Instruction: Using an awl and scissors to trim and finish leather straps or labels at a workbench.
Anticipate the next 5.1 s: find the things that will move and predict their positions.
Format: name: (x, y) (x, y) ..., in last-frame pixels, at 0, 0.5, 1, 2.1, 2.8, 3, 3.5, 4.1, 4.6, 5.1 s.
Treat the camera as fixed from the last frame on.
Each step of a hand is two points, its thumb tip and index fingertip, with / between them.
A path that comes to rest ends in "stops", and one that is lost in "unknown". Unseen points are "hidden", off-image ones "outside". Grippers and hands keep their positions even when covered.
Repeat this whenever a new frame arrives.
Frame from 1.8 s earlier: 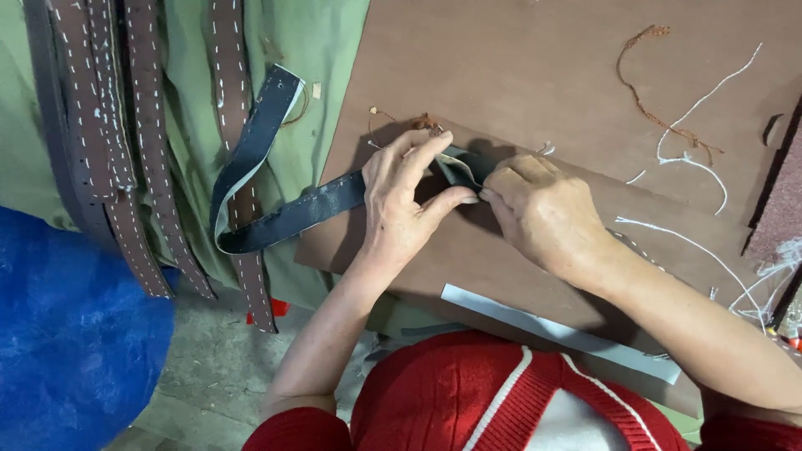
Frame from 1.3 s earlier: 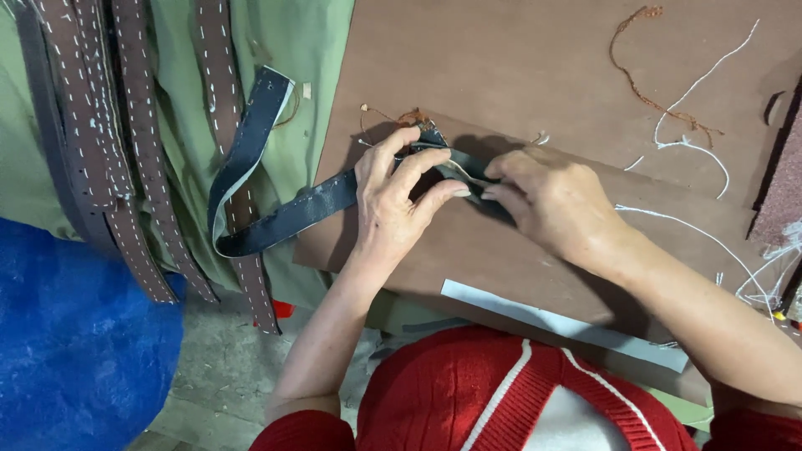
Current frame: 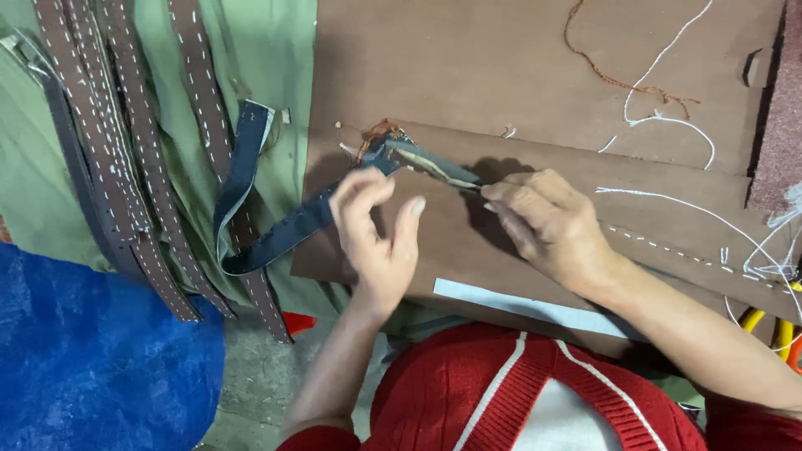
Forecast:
brown leather strap with white stitching along one edge: (614, 242) (608, 233) (604, 248) (607, 244) (599, 241) (599, 243) (609, 244) (611, 250) (585, 233) (596, 230)
short mottled beige strip: (435, 169) (476, 164) (458, 159) (483, 177) (472, 170) (472, 169) (443, 164) (448, 170) hidden hidden
left hand: (417, 199)/(394, 184) (468, 185)/(476, 176) (477, 194)/(484, 178) (502, 199)/(502, 187) (496, 199)/(496, 172) (498, 198)/(498, 170) (494, 199)/(492, 167) (485, 191)/(484, 168) (502, 204)/(498, 192) (494, 185)/(491, 182)
right hand: (494, 204)/(486, 198) (536, 182)/(528, 173) (487, 200)/(490, 189) (523, 211)/(527, 188) (528, 208)/(526, 197) (523, 211)/(523, 197) (509, 209)/(505, 201) (504, 217)/(512, 191) (524, 200)/(524, 195) (578, 201)/(570, 190)

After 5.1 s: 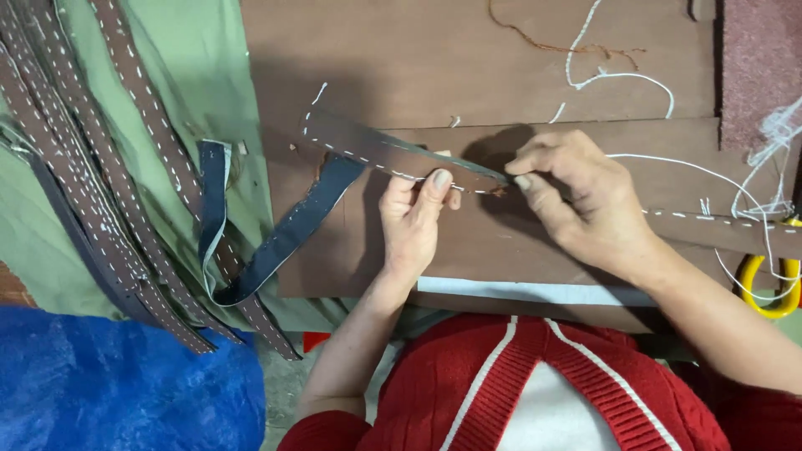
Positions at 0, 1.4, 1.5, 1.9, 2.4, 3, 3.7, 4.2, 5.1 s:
brown leather strap with white stitching along one edge: (551, 203) (553, 199) (553, 204) (541, 199) (559, 201) (561, 213) (555, 214) (544, 194) (535, 218)
short mottled beige strip: hidden hidden hidden (446, 158) (445, 154) (437, 162) (441, 168) (444, 153) (425, 162)
left hand: (445, 176)/(443, 173) (436, 175)/(440, 168) (438, 176)/(442, 167) (438, 179)/(438, 182) (430, 175)/(428, 185) (425, 185)/(426, 186) (425, 190)/(427, 187) (439, 178)/(438, 172) (448, 184)/(444, 171)
right hand: (525, 178)/(515, 168) (508, 176)/(520, 169) (486, 182)/(492, 178) (719, 108)/(726, 115) outside outside outside outside (457, 199)/(454, 182)

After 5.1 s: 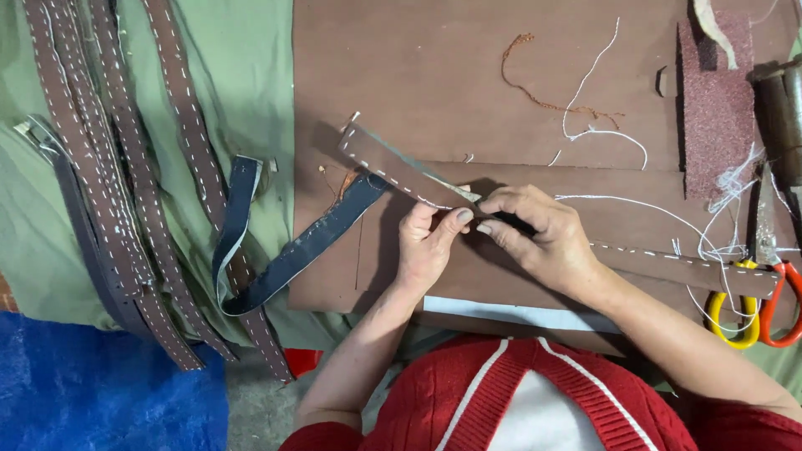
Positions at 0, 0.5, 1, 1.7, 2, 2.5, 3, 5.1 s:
brown leather strap with white stitching along one edge: (551, 244) (547, 246) (545, 243) (558, 243) (558, 244) (564, 242) (569, 219) (569, 219)
short mottled beige strip: (454, 190) (450, 193) (449, 192) (425, 186) (422, 187) (435, 179) (541, 119) (509, 91)
scissors with yellow and orange handles: (759, 268) (759, 268) (759, 268) (759, 268) (759, 268) (759, 268) (759, 268) (724, 269)
left hand: (469, 212)/(467, 202) (474, 214)/(469, 198) (472, 213)/(467, 194) (461, 203)/(451, 177) (455, 201)/(449, 181) (466, 205)/(461, 195) (433, 226)/(420, 195) (517, 112)/(517, 92)
right hand: (483, 223)/(483, 208) (479, 221)/(473, 211) (474, 219)/(468, 207) (489, 201)/(489, 200) (482, 208)/(484, 194) (494, 189)/(495, 184) (580, 182)/(579, 174) (682, 322)/(735, 262)

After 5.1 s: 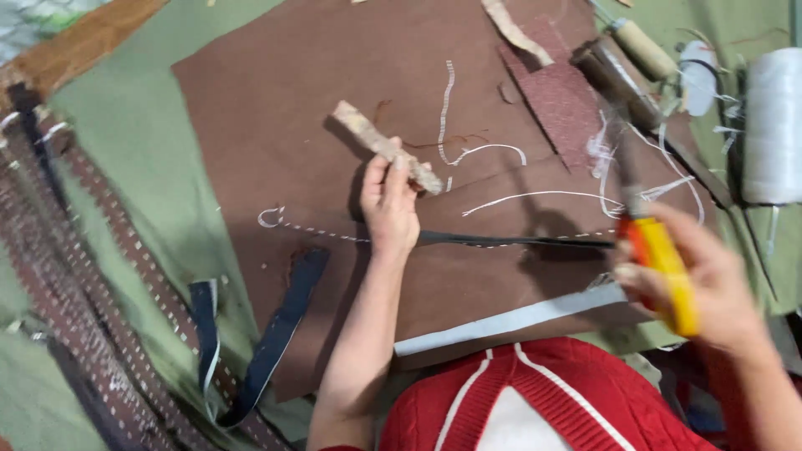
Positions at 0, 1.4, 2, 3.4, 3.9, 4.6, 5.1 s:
short mottled beige strip: (387, 148) (358, 158) (359, 161) (379, 157) (385, 157) (397, 159) (408, 160)
scissors with yellow and orange handles: (639, 219) (480, 232) (476, 233) (487, 230) (492, 232) stops
left hand: (400, 161)/(396, 145) (382, 172)/(366, 149) (387, 173)/(373, 151) (419, 180)/(401, 151) (423, 182)/(404, 153) (433, 187)/(415, 157) (445, 192)/(418, 152)
right hand: (626, 280)/(645, 210) (472, 291)/(481, 209) (474, 277)/(477, 214) (480, 266)/(482, 206) (496, 261)/(489, 215) (491, 261)/(489, 218) (488, 266)/(495, 216)

